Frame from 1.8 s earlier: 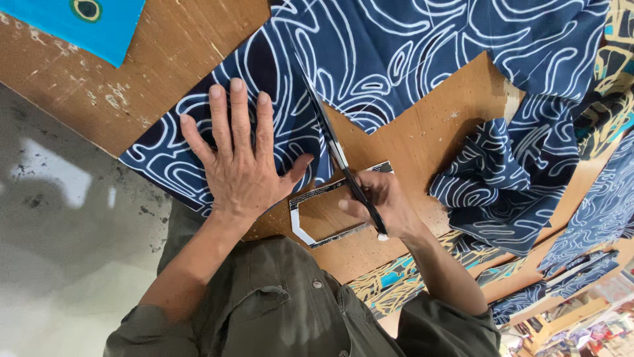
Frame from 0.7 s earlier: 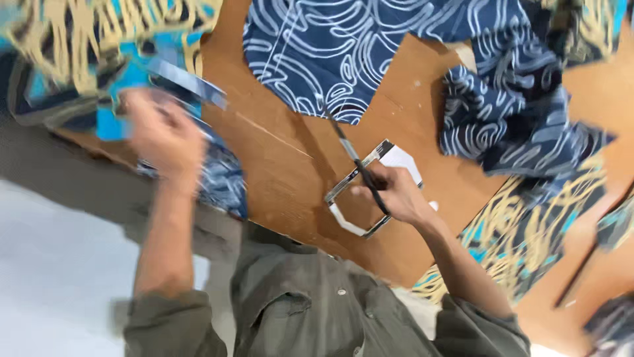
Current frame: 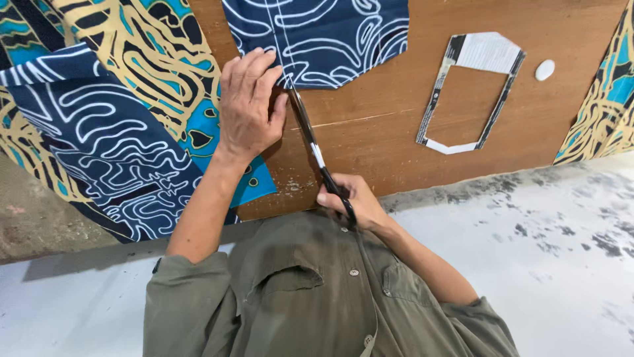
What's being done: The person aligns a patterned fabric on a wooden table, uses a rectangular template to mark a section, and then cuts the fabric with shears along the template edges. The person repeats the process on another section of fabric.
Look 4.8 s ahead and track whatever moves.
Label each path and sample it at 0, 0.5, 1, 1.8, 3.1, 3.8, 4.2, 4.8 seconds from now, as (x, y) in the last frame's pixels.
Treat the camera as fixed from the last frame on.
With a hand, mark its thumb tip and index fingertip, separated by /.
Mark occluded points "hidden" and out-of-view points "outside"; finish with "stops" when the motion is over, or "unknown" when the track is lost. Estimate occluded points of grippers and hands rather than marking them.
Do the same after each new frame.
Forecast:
black-handled shears: (319, 159) (309, 152) (305, 140) (299, 102) (371, 141) (376, 140) (380, 130) (382, 93)
large navy swirl-patterned fabric: (322, 38) (315, 45) (314, 36) outside outside (318, 4) outside outside
left hand: (280, 93)/(276, 68) (283, 91)/(280, 77) (282, 87)/(281, 85) (288, 87)/(280, 89) (274, 89)/(266, 75) (337, 53)/(330, 4) (350, 63)/(335, 9) (359, 62)/(339, 6)
right hand: (320, 198)/(326, 200) (300, 191)/(309, 195) (297, 180)/(306, 187) (292, 145)/(302, 155) (368, 182)/(374, 183) (372, 179)/(377, 185) (372, 168)/(380, 176) (372, 135)/(380, 145)

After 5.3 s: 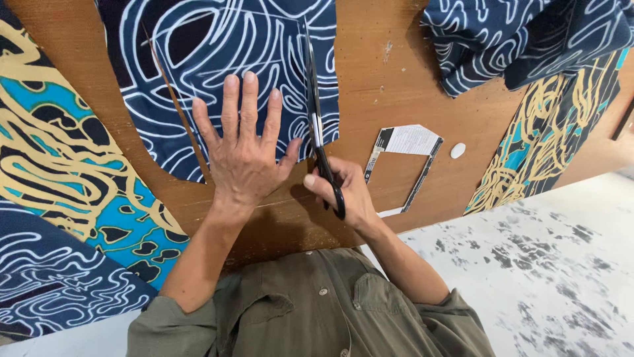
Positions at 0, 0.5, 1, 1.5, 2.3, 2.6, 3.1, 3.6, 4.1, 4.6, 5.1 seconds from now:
black-handled shears: (317, 134) (349, 106) (368, 32) (356, 21) outside outside outside outside (393, 93) (359, 226) (346, 214)
large navy swirl-patterned fabric: (233, 60) (243, 39) outside outside outside outside outside outside outside stops
pocket-shaped navy fabric piece: hidden hidden hidden hidden hidden hidden hidden (240, 62) (241, 168) (253, 169) (255, 173)
left hand: (300, 135)/(276, 90) (300, 126)/(273, 83) (304, 105)/(260, 58) (305, 103)/(256, 52) (307, 97)/(261, 47) (308, 94)/(261, 42) (308, 89)/(261, 39) (302, 83)/(256, 28) (280, 181)/(272, 152) (275, 210)/(269, 200) (277, 209)/(263, 200)
right hand: (307, 180)/(315, 185) (355, 161)/(370, 161) (409, 75)/(418, 64) (401, 63)/(419, 52) outside outside outside outside (409, 139)/(423, 125) (374, 255)/(378, 246) (369, 239)/(382, 233)

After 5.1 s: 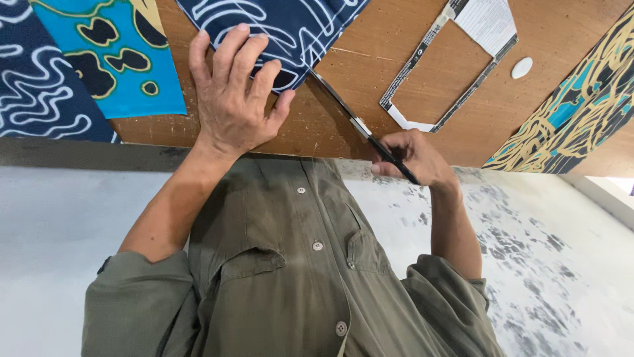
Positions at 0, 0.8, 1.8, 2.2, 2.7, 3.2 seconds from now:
black-handled shears: (362, 129) (358, 124) (383, 64) (367, 55) stops
pocket-shaped navy fabric piece: (272, 30) (276, 28) (329, 114) (516, 174) (593, 119) outside
left hand: (285, 93)/(273, 71) (282, 89)/(273, 64) (329, 112)/(362, 75) (543, 187)/(568, 121) (601, 101)/(619, 88) outside
right hand: (374, 171)/(390, 169) (375, 162)/(396, 162) (347, 115)/(365, 100) (520, 174)/(517, 159) (609, 131)/(614, 120) outside

